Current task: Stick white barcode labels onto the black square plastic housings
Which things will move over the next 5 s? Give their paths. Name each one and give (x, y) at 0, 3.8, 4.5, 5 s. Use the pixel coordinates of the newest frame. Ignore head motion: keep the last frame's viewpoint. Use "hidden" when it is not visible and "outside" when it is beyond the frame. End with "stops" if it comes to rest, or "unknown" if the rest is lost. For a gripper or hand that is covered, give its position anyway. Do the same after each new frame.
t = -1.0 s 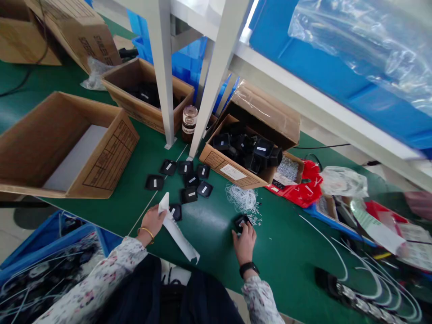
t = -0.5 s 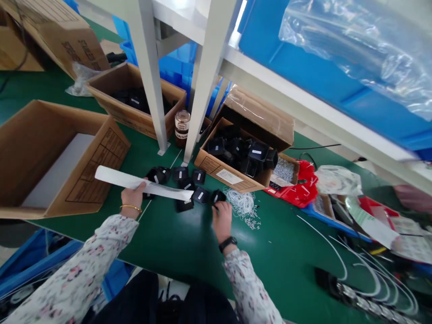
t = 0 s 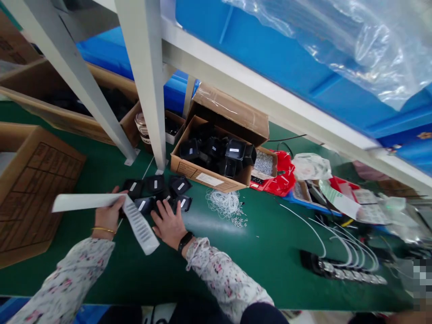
white barcode label strip: hidden hidden outside (67, 284)

